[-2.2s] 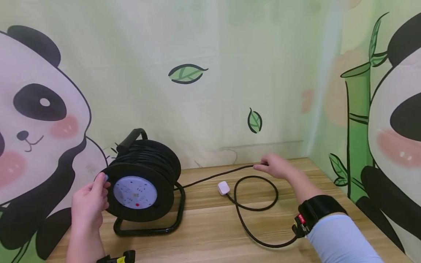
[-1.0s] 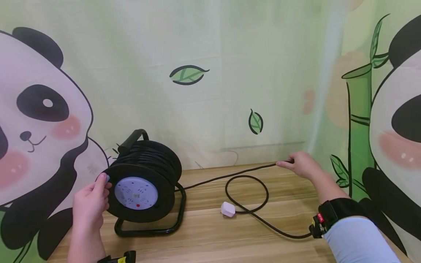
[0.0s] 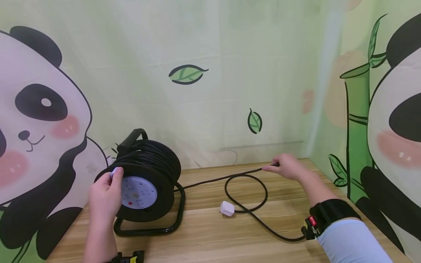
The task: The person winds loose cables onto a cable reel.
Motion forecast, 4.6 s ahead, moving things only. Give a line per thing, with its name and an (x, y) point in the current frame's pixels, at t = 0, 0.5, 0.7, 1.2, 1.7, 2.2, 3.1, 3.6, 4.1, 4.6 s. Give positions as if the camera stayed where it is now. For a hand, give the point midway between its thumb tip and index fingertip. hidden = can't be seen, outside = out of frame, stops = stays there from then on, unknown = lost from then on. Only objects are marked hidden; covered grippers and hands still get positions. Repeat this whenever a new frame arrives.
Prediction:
black cable with white plug: (262, 181) (259, 180) (258, 180) (252, 179) (243, 182) (232, 184) (215, 190) (205, 191) (208, 190) (228, 198)
left hand: (125, 173) (135, 170) (141, 171) (150, 177) (160, 184) (168, 193) (167, 204) (161, 207) stops
right hand: (264, 166) (256, 167) (252, 168) (242, 170) (231, 174) (220, 177) (201, 181) (194, 183) (199, 185) (230, 174)

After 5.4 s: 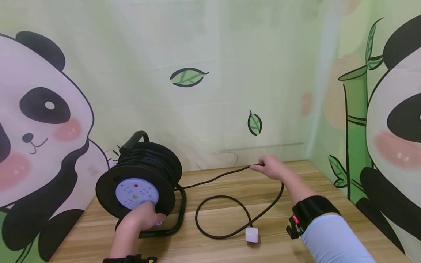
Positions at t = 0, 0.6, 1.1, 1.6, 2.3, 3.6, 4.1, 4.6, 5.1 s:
black cable with white plug: (243, 205) (294, 186) (295, 174) (283, 164) (273, 166) (245, 174) (234, 178) (219, 182) (198, 188)
left hand: (162, 207) (163, 207) (163, 208) (163, 210) (152, 218) (119, 209) (112, 199) (110, 184) (115, 177)
right hand: (251, 166) (262, 164) (268, 162) (272, 162) (263, 166) (236, 174) (226, 178) (212, 182) (202, 186)

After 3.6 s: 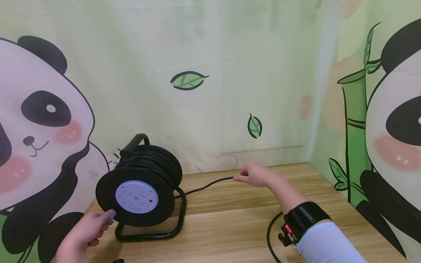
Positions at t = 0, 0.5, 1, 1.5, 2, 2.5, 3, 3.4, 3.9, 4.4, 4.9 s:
black cable with white plug: (245, 176) (234, 180) (219, 185) (198, 190) (191, 193) (198, 192) (231, 181) (252, 174) (285, 167) (287, 167) (277, 169)
left hand: (118, 212) (112, 202) (110, 187) (115, 180) (120, 175) (121, 175) (122, 174) (122, 174) (122, 174) (125, 174) (132, 175)
right hand: (236, 177) (226, 181) (212, 185) (202, 189) (196, 192) (202, 191) (226, 182) (245, 174) (274, 168) (276, 168) (268, 170)

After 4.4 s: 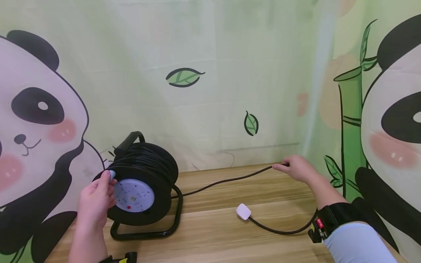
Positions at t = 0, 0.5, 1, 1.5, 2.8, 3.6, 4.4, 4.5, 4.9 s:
black cable with white plug: (283, 165) (273, 167) (266, 169) (257, 170) (225, 179) (209, 182) (245, 182) (249, 180) (251, 169)
left hand: (120, 173) (127, 174) (135, 174) (144, 178) (164, 200) (163, 205) stops
right hand: (272, 166) (264, 167) (258, 169) (250, 171) (220, 180) (205, 183) (222, 176) (227, 174) (244, 170)

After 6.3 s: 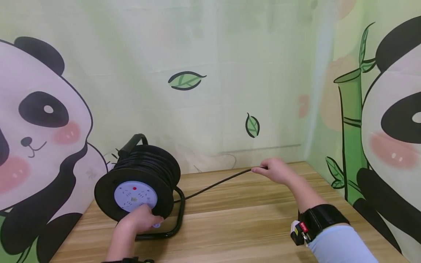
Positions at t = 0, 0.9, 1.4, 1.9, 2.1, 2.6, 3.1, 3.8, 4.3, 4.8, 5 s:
black cable with white plug: (252, 169) (234, 174) (223, 178) (212, 184) (207, 187) (198, 190) (197, 192) (208, 190) (205, 187) (206, 189) (201, 191)
left hand: (161, 213) (141, 222) (127, 219) (117, 211) (114, 206) (108, 192) (113, 179) (121, 175) (132, 173) (144, 177) (150, 180)
right hand: (253, 170) (238, 174) (227, 177) (217, 182) (212, 185) (202, 189) (198, 192) (213, 189) (210, 188) (207, 186) (201, 186)

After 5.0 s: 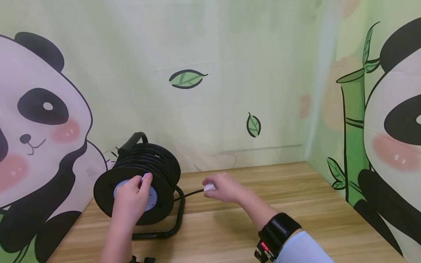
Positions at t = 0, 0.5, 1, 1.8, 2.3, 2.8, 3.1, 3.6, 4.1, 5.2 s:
black cable with white plug: (201, 191) (192, 195) (183, 199) (176, 206) (170, 215) hidden hidden hidden hidden hidden
left hand: (150, 179) (162, 187) (168, 197) (167, 207) (165, 211) (165, 211) (162, 215) (151, 219) (143, 219) (117, 210)
right hand: (202, 185) (190, 190) (180, 196) (173, 205) (171, 205) (188, 181) (211, 178) (237, 180) (248, 183) (250, 190)

